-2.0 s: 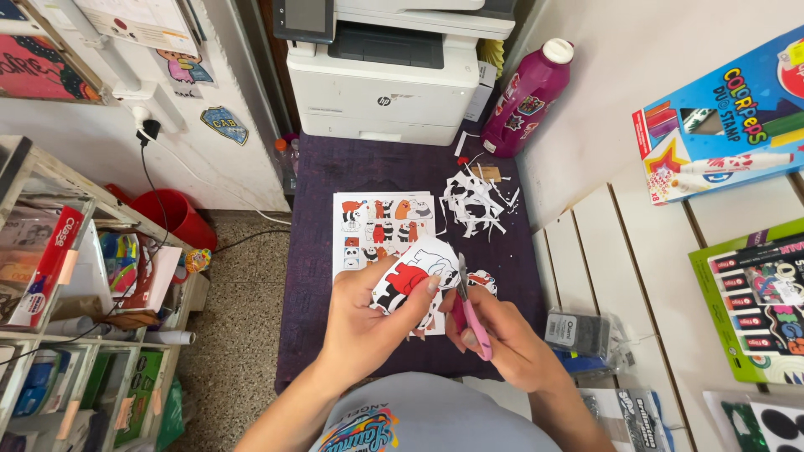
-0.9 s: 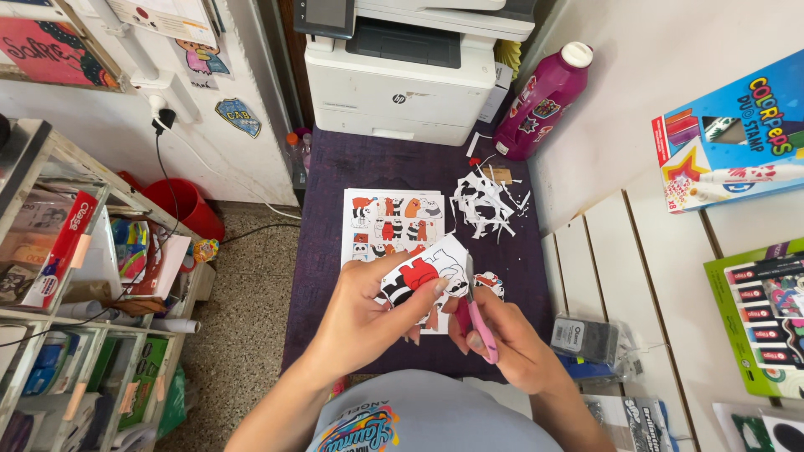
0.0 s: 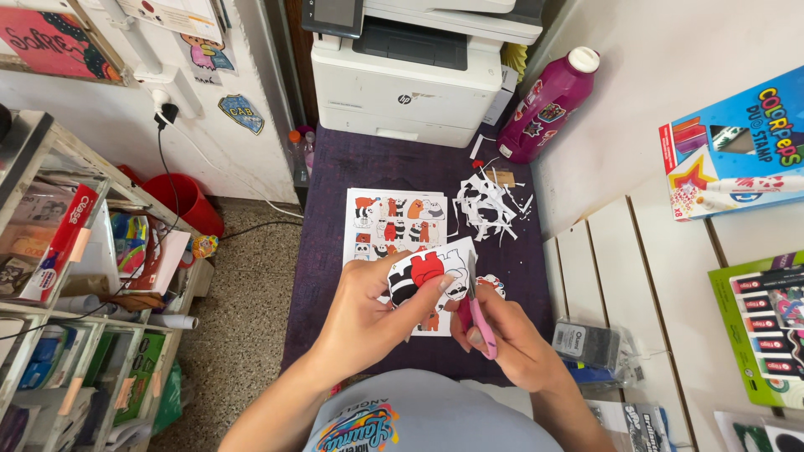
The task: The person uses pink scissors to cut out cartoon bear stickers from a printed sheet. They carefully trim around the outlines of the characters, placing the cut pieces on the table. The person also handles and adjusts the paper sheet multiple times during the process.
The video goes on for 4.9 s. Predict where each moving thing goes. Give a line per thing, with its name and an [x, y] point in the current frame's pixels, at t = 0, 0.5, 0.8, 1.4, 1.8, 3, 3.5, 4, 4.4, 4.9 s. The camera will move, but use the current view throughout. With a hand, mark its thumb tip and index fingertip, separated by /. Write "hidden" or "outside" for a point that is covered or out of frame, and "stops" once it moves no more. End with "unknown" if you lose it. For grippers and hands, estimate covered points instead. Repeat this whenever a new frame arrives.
three-bear sticker cutout: [428, 274] [423, 280] [427, 285] [422, 279] [425, 270] [420, 277] [433, 276] [445, 276] stops
left hand: [447, 279]/[434, 303] [439, 288]/[427, 301] [444, 297]/[428, 310] [437, 290]/[407, 308] [431, 273]/[372, 295] [424, 282]/[366, 299] [436, 280]/[386, 300] [447, 281]/[418, 300] [449, 277]/[396, 300] [445, 283]/[392, 299]
right hand: [472, 328]/[459, 324] [471, 329]/[467, 330] [472, 333]/[459, 323] [472, 327]/[466, 324] [473, 330]/[455, 318] [465, 338]/[452, 325] [469, 333]/[453, 322] [479, 331]/[453, 301] [481, 332]/[462, 319] [477, 330]/[456, 310]

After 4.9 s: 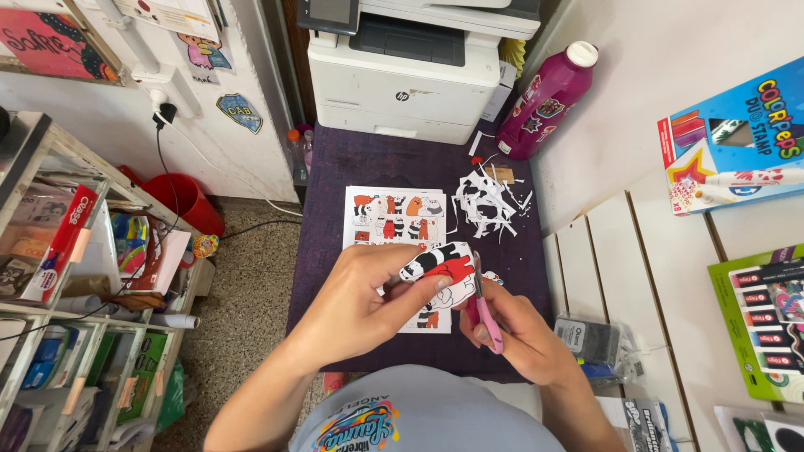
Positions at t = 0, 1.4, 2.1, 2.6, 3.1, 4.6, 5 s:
pink scissors: [482, 305] [502, 265] [515, 222] [508, 188] [514, 187] [548, 262] [535, 277]
three-bear sticker cutout: [441, 272] [463, 246] [486, 195] [488, 156] [462, 177] [505, 262] [487, 284]
left hand: [442, 278]/[389, 295] [467, 251]/[413, 240] [488, 203]/[482, 211] [485, 159]/[480, 162] [451, 186]/[439, 187] unknown
right hand: [476, 326]/[455, 306] [496, 287]/[488, 272] [511, 236]/[501, 247] [502, 189]/[485, 190] [497, 184]/[501, 179] [524, 263]/[546, 259] [513, 282]/[532, 277]

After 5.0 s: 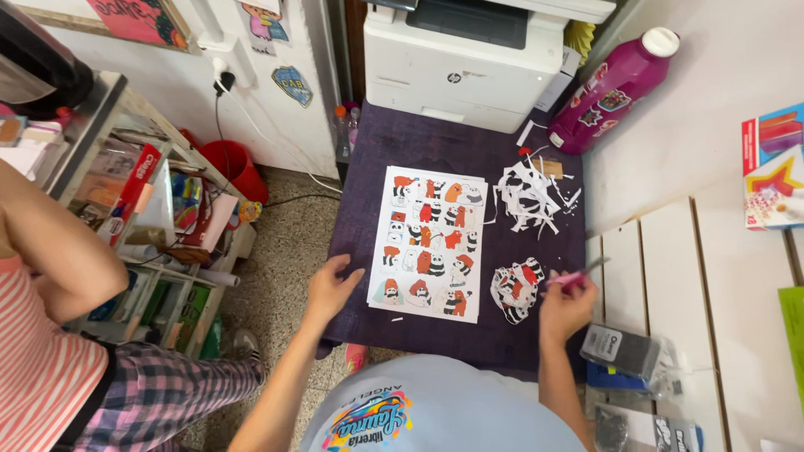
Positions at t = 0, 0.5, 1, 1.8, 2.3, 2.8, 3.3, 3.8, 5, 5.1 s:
pink scissors: [575, 275] [496, 264] [458, 287] [429, 274] [525, 191] [489, 231] [393, 317] [442, 270] [522, 198] [525, 200]
sticker sheet with large bears and three blue portraits: [430, 242] [430, 242] [430, 242] [331, 179] [257, 167] [270, 168] [248, 191] [243, 202] [308, 158] [310, 156]
left hand: [359, 272]/[348, 258] [368, 239]/[342, 214] [417, 277]/[393, 245] [327, 249]/[327, 244] [253, 254]/[245, 239] [270, 244]/[268, 237] [263, 271]/[257, 263] [262, 284]/[255, 274] [299, 242]/[295, 232] [301, 240]/[298, 231]
right hand: [552, 278]/[572, 274] [475, 277]/[497, 260] [449, 293]/[468, 264] [424, 276]/[421, 266] [518, 185]/[519, 190] [482, 226]/[489, 224] [402, 324]/[394, 302] [445, 283]/[441, 271] [520, 209]/[520, 195] [523, 210]/[522, 197]

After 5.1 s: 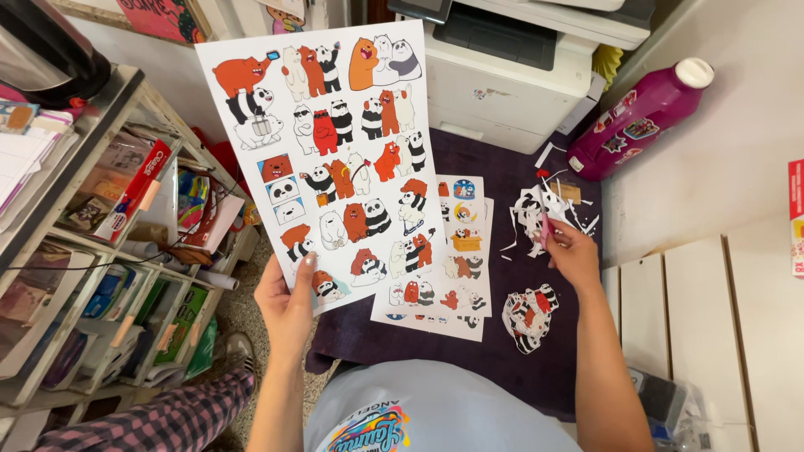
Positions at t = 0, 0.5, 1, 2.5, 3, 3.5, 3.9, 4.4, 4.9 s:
pink scissors: [545, 223] [529, 237] [487, 243] [592, 89] [689, 103] [635, 109] [481, 136] [433, 279] [423, 301]
sticker sheet with large bears and three blue portraits: [332, 164] [319, 168] [245, 188] [230, 204] [245, 191] [246, 194] [240, 200] [245, 209] [240, 198]
sticker sheet with small bears, moon and yellow box: [442, 247] [442, 247] [437, 244] [513, 157] [568, 157] [529, 192] [524, 223] [531, 263] [522, 263]
left hand: [314, 253]/[312, 242] [310, 263]/[301, 246] [258, 289]/[246, 273] [245, 313]/[232, 299] [252, 304]/[236, 288] [247, 306]/[234, 292] [245, 308]/[230, 295] [238, 313]/[215, 294] [240, 310]/[223, 295]
right hand: [543, 234]/[542, 219] [530, 232]/[514, 237] [476, 258]/[499, 240] [594, 94]/[606, 69] [694, 95]/[708, 75] [592, 124]/[614, 102] [499, 159]/[478, 135] [457, 281]/[437, 272] [442, 305]/[426, 291]

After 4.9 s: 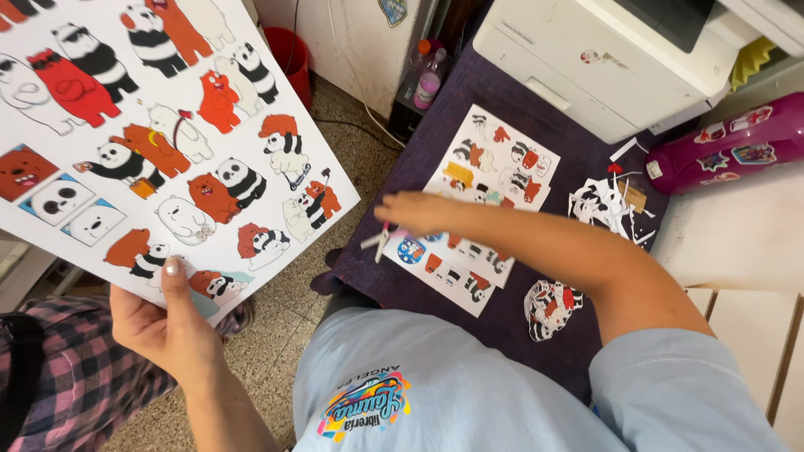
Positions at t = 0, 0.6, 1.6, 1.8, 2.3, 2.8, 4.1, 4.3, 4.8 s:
pink scissors: [384, 235] [401, 234] [405, 162] [490, 122] [485, 59] [478, 72] [498, 184] [436, 240] [444, 255]
sticker sheet with large bears and three blue portraits: [138, 126] [138, 108] [119, 115] [80, 95] outside outside outside outside outside
sticker sheet with small bears, moon and yellow box: [484, 186] [482, 186] [499, 111] [420, 118] [384, 135] [399, 252] stops
sticker sheet with small bears, moon and yellow box: [452, 274] [452, 274] [422, 168] [409, 126] [404, 10] [437, 166] [437, 166] hidden hidden
left hand: [167, 263]/[143, 248] [177, 256]/[158, 243] [159, 255]/[121, 236] [126, 251]/[87, 227] [87, 233]/[59, 217] [207, 129]/[194, 100] [265, 67]/[247, 34] [273, 97]/[261, 73] [282, 132]/[259, 90]
right hand: [404, 236]/[386, 224] [414, 227]/[394, 221] [432, 139]/[419, 144] [499, 119]/[497, 109] [466, 77]/[479, 51] [461, 77]/[460, 76] [488, 194]/[480, 173] [431, 259]/[422, 238] [438, 274]/[420, 251]

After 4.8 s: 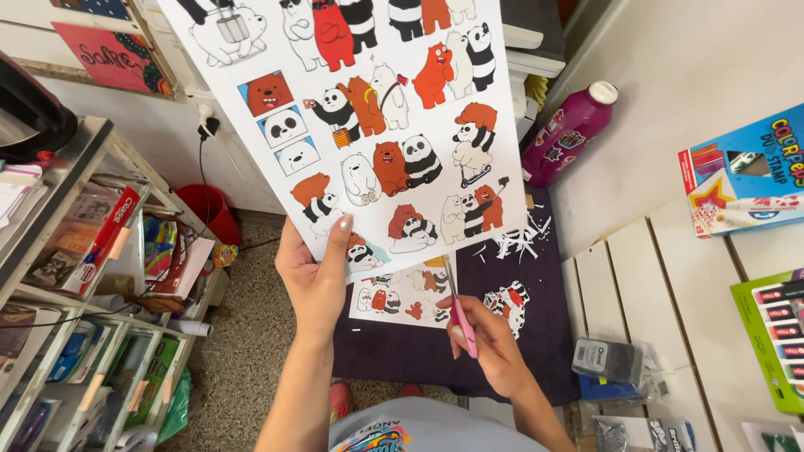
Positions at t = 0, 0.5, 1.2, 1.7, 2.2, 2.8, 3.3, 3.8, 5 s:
pink scissors: [459, 311] [472, 307] [478, 302] [479, 300] [489, 304] [557, 308] [525, 287] [526, 290] [523, 299]
sticker sheet with large bears and three blue portraits: [358, 88] [398, 103] [429, 101] [440, 112] [462, 125] [401, 118] [413, 140] [416, 139] [445, 144]
left hand: [344, 219]/[329, 195] [371, 230]/[359, 205] [390, 227]/[381, 201] [399, 230]/[391, 205] [413, 239]/[405, 208] [335, 222]/[325, 191] [315, 227]/[315, 192] [313, 226]/[311, 185] [344, 224]/[349, 194]
right hand: [456, 326]/[439, 310] [470, 325]/[453, 305] [472, 320]/[458, 304] [471, 315]/[458, 301] [480, 310]/[486, 325] [555, 328]/[529, 305] [536, 306]/[519, 293] [543, 295]/[521, 299] [533, 309]/[500, 302]

